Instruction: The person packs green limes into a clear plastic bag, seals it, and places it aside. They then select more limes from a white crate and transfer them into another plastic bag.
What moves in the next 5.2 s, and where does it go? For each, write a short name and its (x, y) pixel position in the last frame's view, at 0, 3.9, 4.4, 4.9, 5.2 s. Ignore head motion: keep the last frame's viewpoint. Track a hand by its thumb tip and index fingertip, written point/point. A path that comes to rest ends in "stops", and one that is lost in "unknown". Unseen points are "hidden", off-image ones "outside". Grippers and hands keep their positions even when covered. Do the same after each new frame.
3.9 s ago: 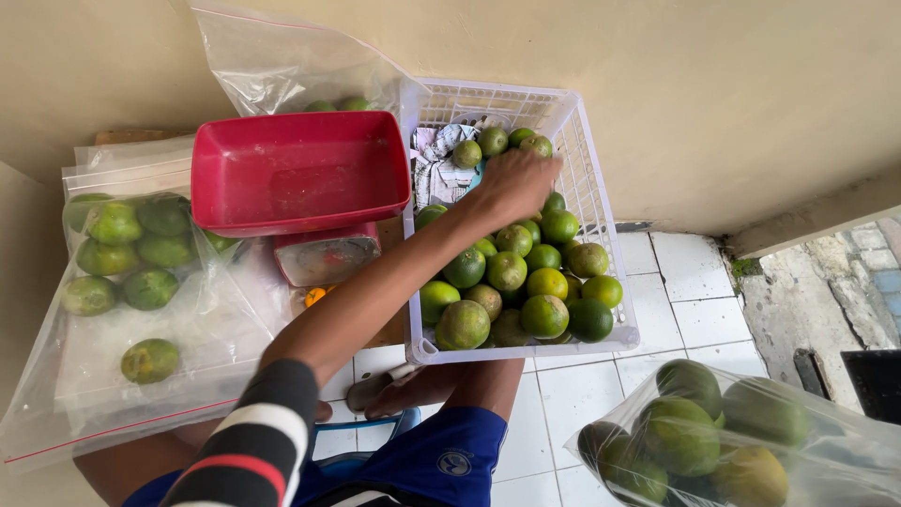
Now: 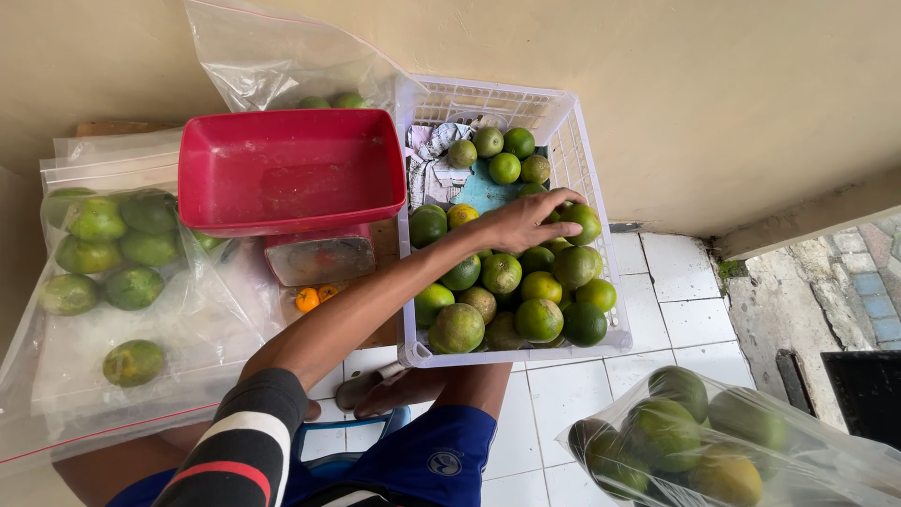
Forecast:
clear zip bag of limes with one yellow fruit: (704, 439) hidden hidden (628, 47) (547, 61)
green lime: (580, 223) (554, 207) stops
small yellow-green lime: (535, 169) (524, 165) (494, 172) (495, 177) (496, 179)
left hand: (580, 225)/(583, 201) (528, 175)/(536, 134) (503, 168)/(488, 162) (503, 172)/(484, 160) (502, 177)/(486, 162)

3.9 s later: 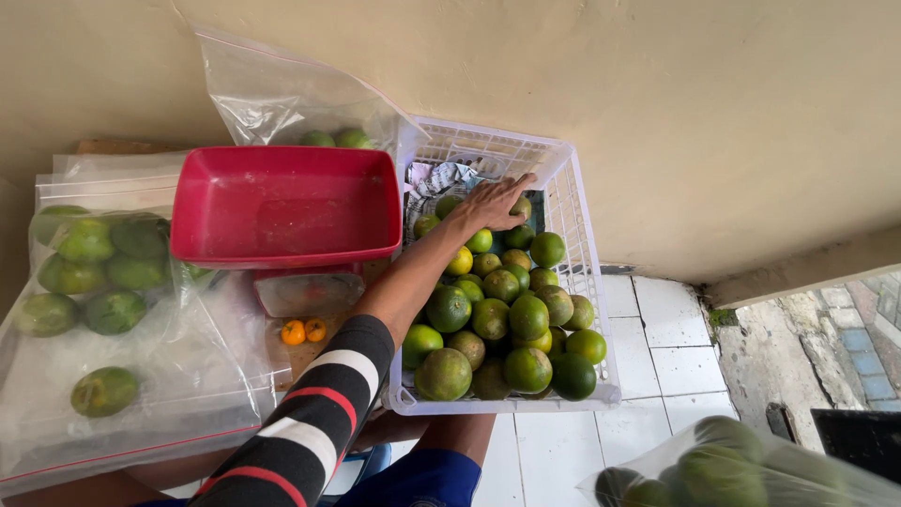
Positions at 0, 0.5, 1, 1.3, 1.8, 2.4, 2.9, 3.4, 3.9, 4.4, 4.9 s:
clear zip bag of limes with one yellow fruit: hidden hidden (624, 108) (547, 115) (512, 116) (537, 119) (527, 132) stops
small yellow-green lime: (520, 208) (489, 212) (490, 218) (490, 219) (489, 217) (474, 241) stops
left hand: (523, 218)/(533, 179) (499, 210)/(484, 203) (499, 214)/(481, 200) (498, 219)/(482, 203) (488, 225)/(467, 208) (454, 215)/(459, 201) (451, 209)/(442, 211) (449, 209)/(442, 218) (459, 212)/(443, 211) (462, 219)/(444, 230) (450, 218)/(442, 223)

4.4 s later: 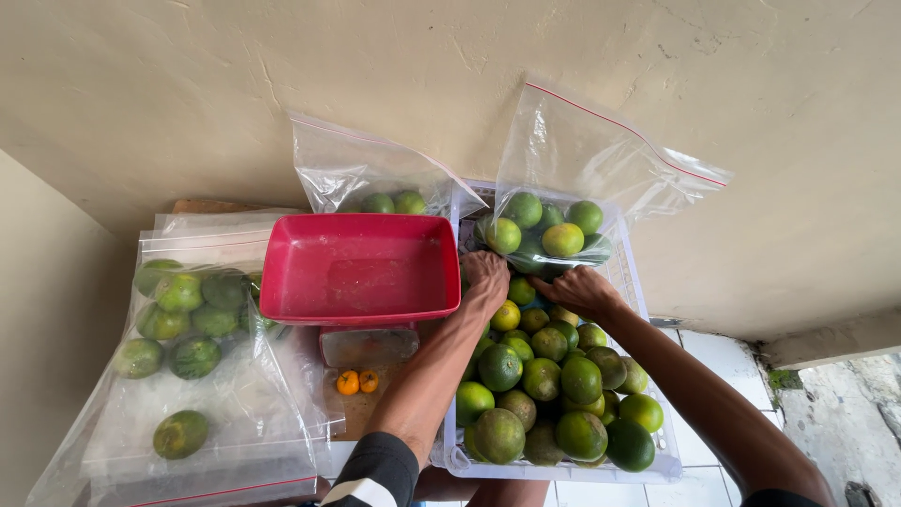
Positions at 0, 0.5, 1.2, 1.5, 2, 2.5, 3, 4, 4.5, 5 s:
left hand: (507, 268)/(489, 278) (497, 268)/(488, 273) (496, 270)/(491, 277) (495, 271)/(489, 279) (494, 271)/(493, 278) (496, 270)/(492, 278) (521, 275)/(501, 268) (507, 266)/(503, 274) (519, 274)/(506, 276) (525, 283)/(510, 265)
right hand: (559, 289)/(539, 282) (546, 281)/(537, 280) (550, 281)/(546, 287) (553, 283)/(546, 283) (559, 302)/(543, 279) (576, 314)/(580, 276) (578, 310)/(597, 288) (535, 292)/(540, 298) (540, 310)/(558, 287) (542, 306)/(558, 283)

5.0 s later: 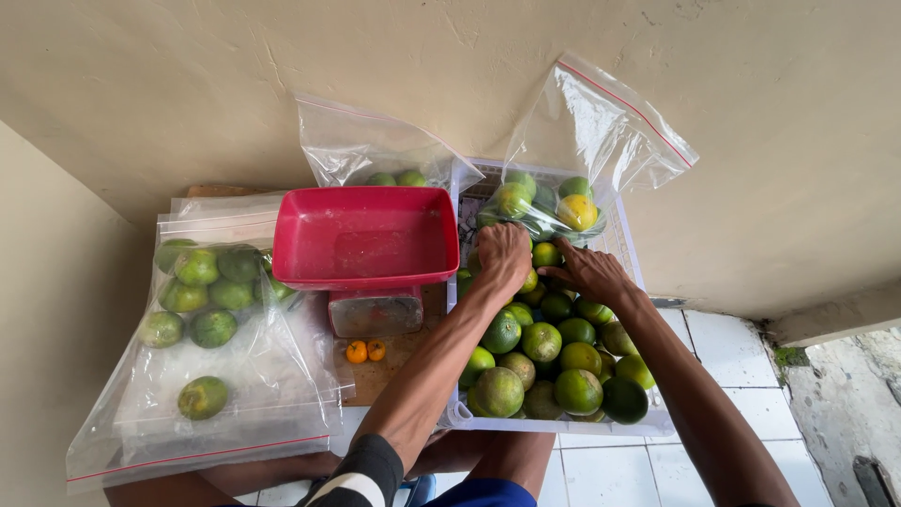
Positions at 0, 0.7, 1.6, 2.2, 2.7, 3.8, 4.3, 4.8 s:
clear zip bag of green limes: (207, 335) (207, 335) (207, 335) (207, 335) (207, 335) (244, 332) (231, 312) (228, 309)
left hand: (527, 255)/(512, 239) (533, 262)/(519, 236) (538, 263)/(510, 246) (492, 310)/(516, 300) outside/(153, 486) outside outside outside
right hand: (542, 273)/(557, 251) (544, 286)/(558, 259) (553, 277)/(574, 269) (518, 318)/(526, 291) (409, 433)/(412, 399) (284, 443)/(295, 437) (277, 371)/(267, 374) (242, 418)/(201, 356)

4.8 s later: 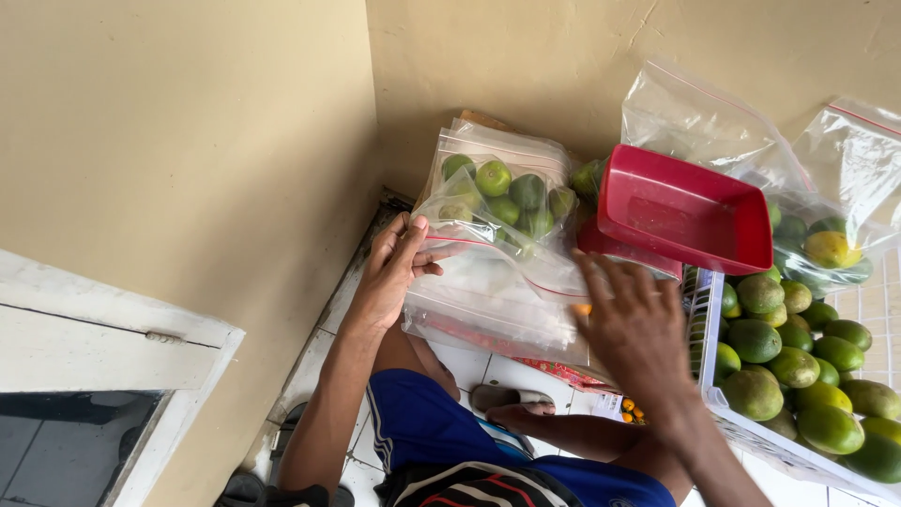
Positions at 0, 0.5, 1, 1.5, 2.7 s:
clear zip bag of green limes: (498, 225) (496, 213) (493, 218) (487, 210) (526, 112)
left hand: (422, 218)/(423, 236) (426, 211)/(425, 233) (418, 234)/(406, 190) (411, 179)/(411, 181) (484, 197)/(453, 162)
right hand: (570, 320)/(579, 257) (546, 258)/(543, 258) (548, 247)/(539, 242) (523, 209)/(539, 198) outside

